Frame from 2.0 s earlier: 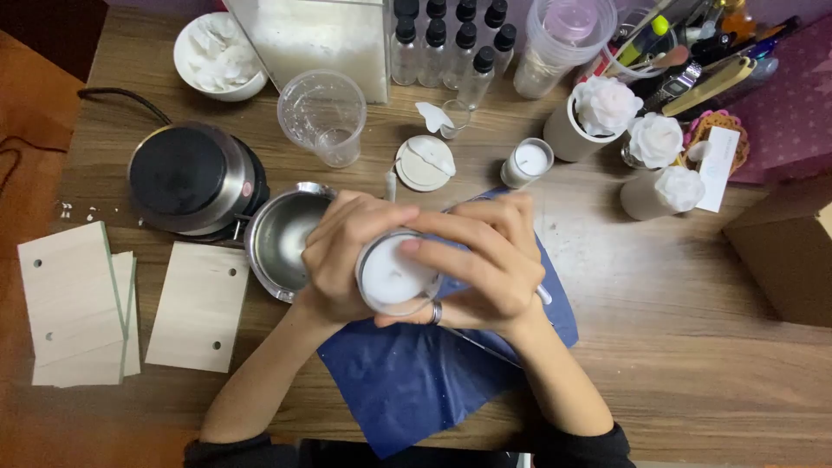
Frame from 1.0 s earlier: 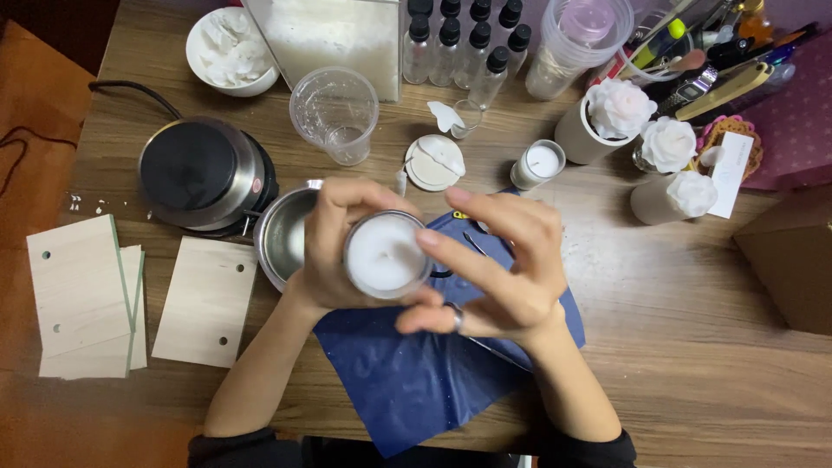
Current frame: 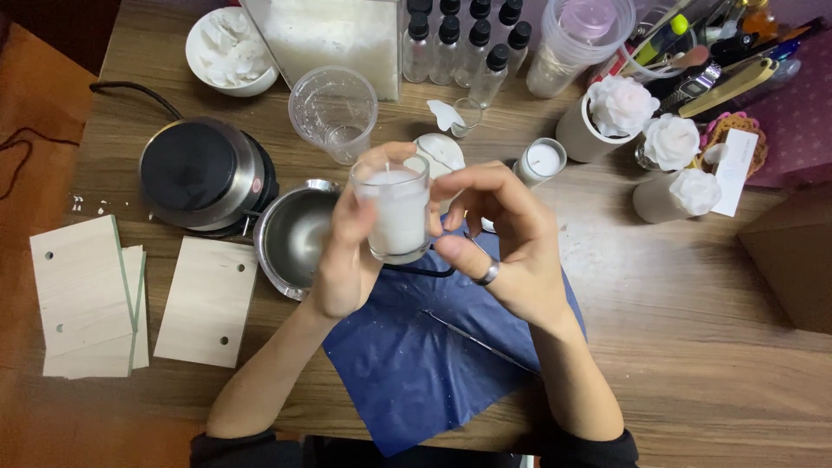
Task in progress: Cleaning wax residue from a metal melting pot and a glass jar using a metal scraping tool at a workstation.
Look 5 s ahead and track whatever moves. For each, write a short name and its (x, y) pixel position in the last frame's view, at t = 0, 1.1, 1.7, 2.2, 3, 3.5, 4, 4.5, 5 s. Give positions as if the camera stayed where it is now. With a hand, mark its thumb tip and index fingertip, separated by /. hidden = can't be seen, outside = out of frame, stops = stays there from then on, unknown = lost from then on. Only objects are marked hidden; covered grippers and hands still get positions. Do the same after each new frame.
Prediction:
small glass jar with white candle: (394, 208) (312, 254) (311, 259) (320, 251) (267, 247) (270, 238) (307, 243) (282, 235) (297, 244)
left hand: (371, 204)/(409, 154) (327, 276)/(330, 212) (324, 275)/(329, 224) (324, 264)/(316, 195) (298, 248)/(241, 193) (261, 244)/(253, 197) (304, 249)/(297, 209) (271, 234)/(267, 197) (255, 241)/(287, 207)
right hand: (437, 242)/(446, 188) (326, 276)/(335, 234) (321, 281)/(334, 241) (344, 265)/(345, 238) (312, 238)/(312, 242) (309, 251)/(307, 214) (316, 243)/(322, 239) (322, 224)/(325, 222) (312, 246)/(313, 198)

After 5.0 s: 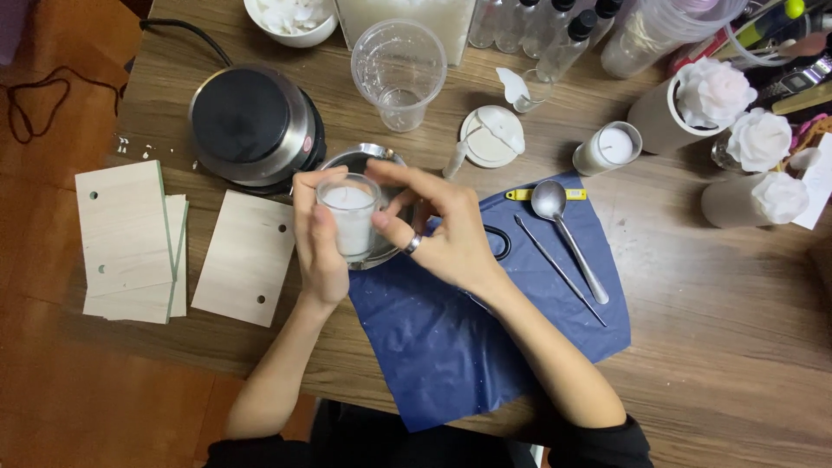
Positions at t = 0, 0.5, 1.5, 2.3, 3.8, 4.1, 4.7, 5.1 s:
small glass jar with white candle: (350, 214) (354, 223) (351, 227) stops
left hand: (310, 207)/(341, 173) (363, 247)/(343, 182) (374, 251)/(339, 190) (368, 249)/(334, 190) (364, 254)/(334, 195) (360, 260)/(328, 197) (348, 255)/(327, 193) (360, 256)/(333, 195)
right hand: (367, 219)/(372, 167) (366, 237)/(366, 180) (366, 240)/(364, 187) (359, 241)/(358, 184) (358, 249)/(355, 189) (355, 257)/(349, 187) (355, 249)/(351, 186) (363, 243)/(359, 191)

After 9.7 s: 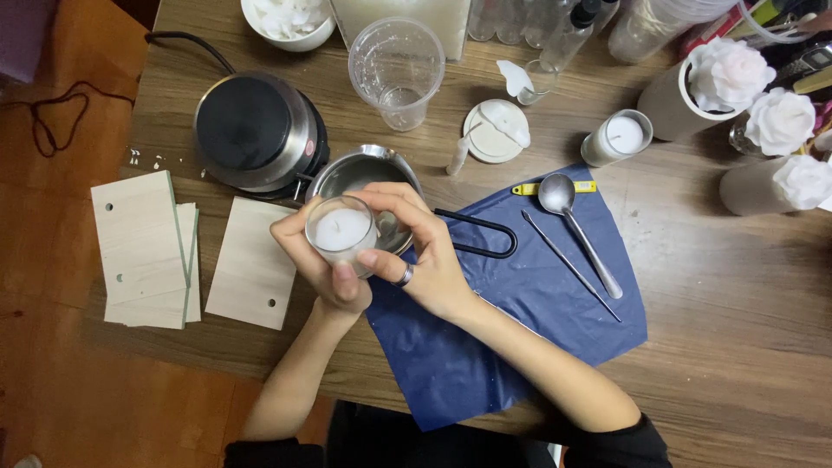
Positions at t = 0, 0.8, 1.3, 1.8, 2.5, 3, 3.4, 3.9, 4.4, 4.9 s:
small glass jar with white candle: (342, 234) (345, 235) (340, 234) (340, 233) (349, 223) (311, 211) (313, 213) (348, 223) (355, 225) (347, 225)
left hand: (353, 264)/(323, 200) (359, 263)/(326, 202) (349, 257)/(319, 199) (343, 263)/(315, 200) (359, 245)/(325, 188) (322, 227)/(280, 175) (322, 227)/(278, 176) (353, 241)/(318, 188) (355, 235)/(333, 189) (344, 239)/(319, 189)
right hand: (355, 259)/(352, 195) (359, 257)/(356, 196) (354, 258)/(351, 196) (353, 252)/(355, 197) (366, 229)/(373, 222) (365, 222)/(370, 227) (357, 230)/(358, 213) (366, 227)/(369, 223) (381, 223)/(383, 223) (394, 194)/(393, 203)

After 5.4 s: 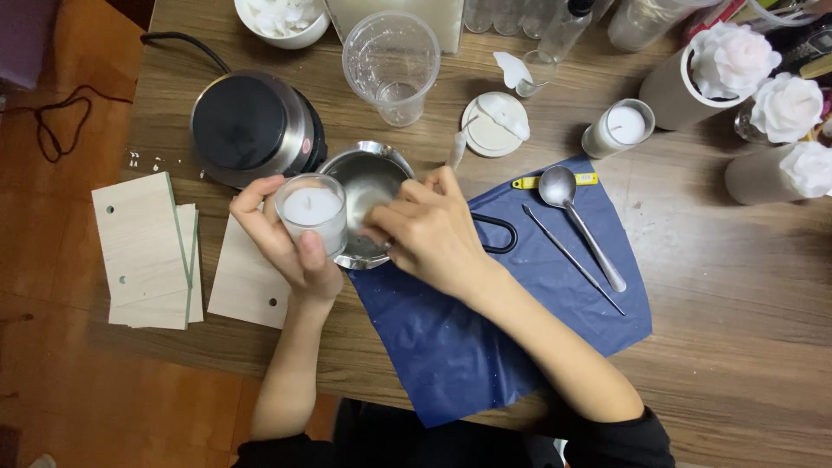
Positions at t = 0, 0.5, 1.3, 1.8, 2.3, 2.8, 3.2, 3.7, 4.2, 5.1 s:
small glass jar with white candle: (313, 216) (339, 220) (317, 213) (331, 209) (360, 216) (343, 208) (330, 204) (355, 223) (300, 208) (343, 228)
left hand: (321, 230)/(281, 180) (340, 236)/(310, 184) (360, 243)/(275, 186) (371, 208)/(311, 182) (378, 202)/(368, 197) (371, 201)/(346, 182) (344, 185)/(337, 174) (390, 224)/(366, 189) (346, 230)/(292, 161) (355, 261)/(328, 202)
right hand: (376, 232)/(380, 232) (356, 239)/(362, 225) (375, 195)/(380, 202) (377, 205)/(383, 199) (386, 203)/(396, 204) (383, 193)/(395, 199) (382, 193)/(390, 191) (380, 199)/(385, 207) (374, 198)/(373, 202) (370, 217)/(339, 186)

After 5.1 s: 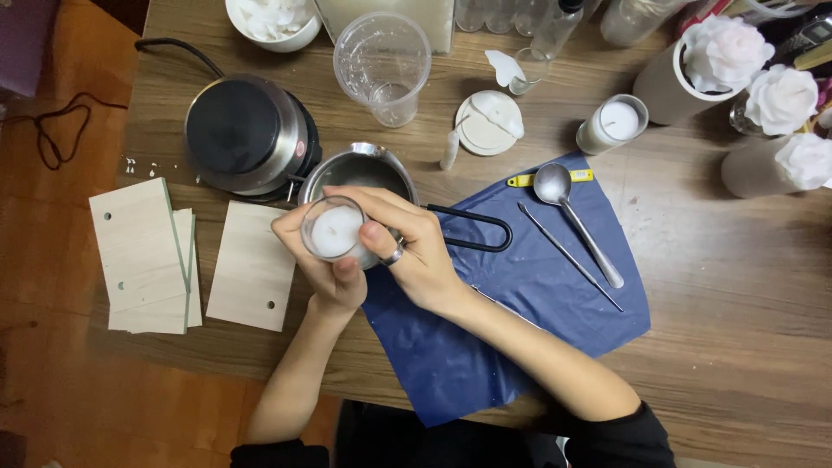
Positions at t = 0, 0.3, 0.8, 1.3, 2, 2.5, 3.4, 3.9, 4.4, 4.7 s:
small glass jar with white candle: (337, 231) (338, 226) (336, 222) (338, 222) (334, 223) (303, 215) (300, 210) (320, 205) (352, 207) (336, 218)
left hand: (349, 264)/(322, 206) (300, 245)/(334, 188) (325, 234)/(329, 177) (344, 241)/(331, 181) (332, 237)/(325, 180) (366, 214)/(277, 169) (237, 202)/(313, 159) (267, 203)/(313, 148) (288, 241)/(318, 158) (318, 257)/(316, 166)
right hand: (361, 221)/(330, 190) (363, 205)/(346, 183) (358, 217)/(349, 179) (356, 233)/(354, 187) (348, 241)/(351, 187) (346, 232)/(352, 228) (364, 214)/(373, 219) (346, 249)/(352, 162) (355, 230)/(356, 172) (342, 242)/(344, 189)

